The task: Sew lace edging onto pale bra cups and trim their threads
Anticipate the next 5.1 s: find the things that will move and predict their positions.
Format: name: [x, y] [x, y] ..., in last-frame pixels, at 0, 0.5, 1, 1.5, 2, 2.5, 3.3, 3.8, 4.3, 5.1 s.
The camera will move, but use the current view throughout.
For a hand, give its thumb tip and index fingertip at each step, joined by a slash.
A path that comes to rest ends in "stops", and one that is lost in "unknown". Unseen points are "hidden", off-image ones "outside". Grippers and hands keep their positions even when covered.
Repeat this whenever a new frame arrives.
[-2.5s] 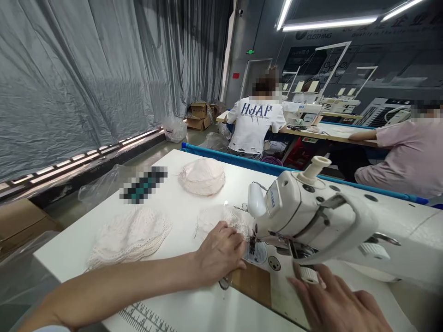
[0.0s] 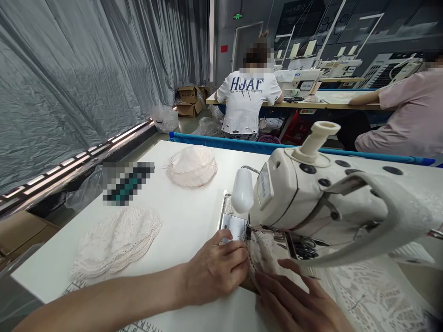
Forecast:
pale lace-edged bra cup: [263, 252] [263, 251] [264, 243] [262, 243] [266, 251] [267, 246] outside hidden hidden hidden
left hand: [245, 261]/[245, 266] [245, 263]/[248, 267] [244, 256]/[250, 257] [239, 248]/[251, 246] [237, 251]/[249, 247] [225, 234]/[238, 234] outside unknown
right hand: [272, 296]/[255, 289] [272, 299]/[253, 291] [262, 299]/[256, 259] [260, 296]/[257, 253] unknown

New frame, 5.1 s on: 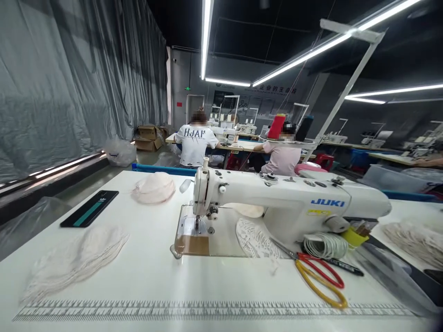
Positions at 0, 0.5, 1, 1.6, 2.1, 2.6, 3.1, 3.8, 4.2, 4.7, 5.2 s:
white patterned lace bra cup: [256, 240] [256, 236] outside outside outside outside outside outside outside outside outside

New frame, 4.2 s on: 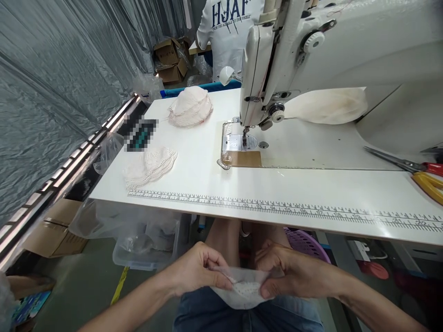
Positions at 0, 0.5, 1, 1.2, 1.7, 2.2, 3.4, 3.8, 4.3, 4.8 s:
pale lace-edged bra cup: [242, 289] [240, 281] [238, 284] [242, 284] [212, 256] [228, 270] [226, 275] [235, 275] stops
white patterned lace bra cup: [242, 290] [240, 283] [238, 286] [242, 286] [212, 258] [228, 272] [226, 276] [236, 277] stops
left hand: [238, 289]/[232, 285] [238, 282]/[230, 275] [240, 285]/[231, 279] [238, 279]/[231, 284] [218, 232]/[211, 241] [225, 279]/[223, 259] [224, 272]/[224, 271] [219, 280]/[225, 275] [217, 283]/[224, 276] [216, 288]/[229, 274]
right hand: [259, 297]/[264, 304] [256, 290]/[256, 296] [254, 292]/[257, 298] [255, 284]/[262, 294] [217, 269]/[211, 248] [229, 263]/[229, 262] [230, 272]/[231, 277] [241, 264]/[243, 269] [244, 263]/[247, 267] [240, 261]/[245, 266]

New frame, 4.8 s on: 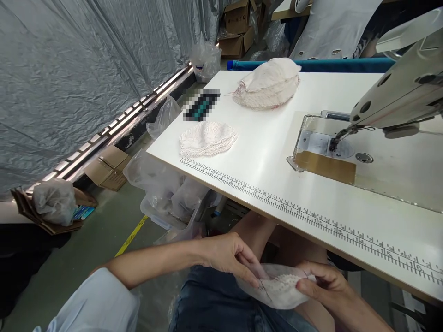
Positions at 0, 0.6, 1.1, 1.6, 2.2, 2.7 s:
pale lace-edged bra cup: [278, 287] [274, 287] [277, 287] [273, 286] [268, 277] [270, 281]
white patterned lace bra cup: [278, 289] [274, 289] [277, 289] [273, 288] [268, 279] [270, 283]
left hand: [266, 293]/[270, 281] [268, 295]/[267, 285] [274, 295]/[262, 284] [279, 298]/[266, 284] [272, 287]/[264, 277] [281, 288]/[273, 279]
right hand: [292, 278]/[292, 283] [291, 282]/[288, 289] [290, 290]/[286, 291] [281, 294]/[280, 295] [275, 277]/[275, 290] [275, 278]/[280, 286]

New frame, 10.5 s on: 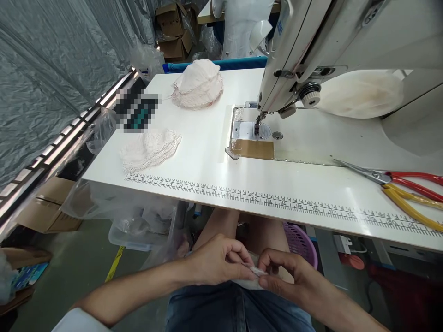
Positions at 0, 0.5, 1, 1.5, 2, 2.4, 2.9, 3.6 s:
pale lace-edged bra cup: [255, 276] [253, 278] [252, 284] [255, 291] [257, 287] [263, 286] [264, 285] [289, 212]
white patterned lace bra cup: [255, 278] [253, 280] [252, 286] [255, 293] [257, 289] [264, 288] [264, 287] [289, 214]
left hand: [261, 281]/[252, 273] [259, 289]/[255, 272] [256, 286]/[252, 281] [255, 293]/[254, 288] [249, 296]/[251, 288] [252, 292]/[249, 287] [257, 288]/[255, 279] [314, 171]/[248, 184]
right hand: [255, 277]/[263, 282] [255, 275]/[264, 282] [255, 276]/[262, 288] [261, 281]/[265, 289] [265, 276]/[277, 289] [271, 278]/[279, 287] [275, 283]/[267, 262] [323, 173]/[311, 182]

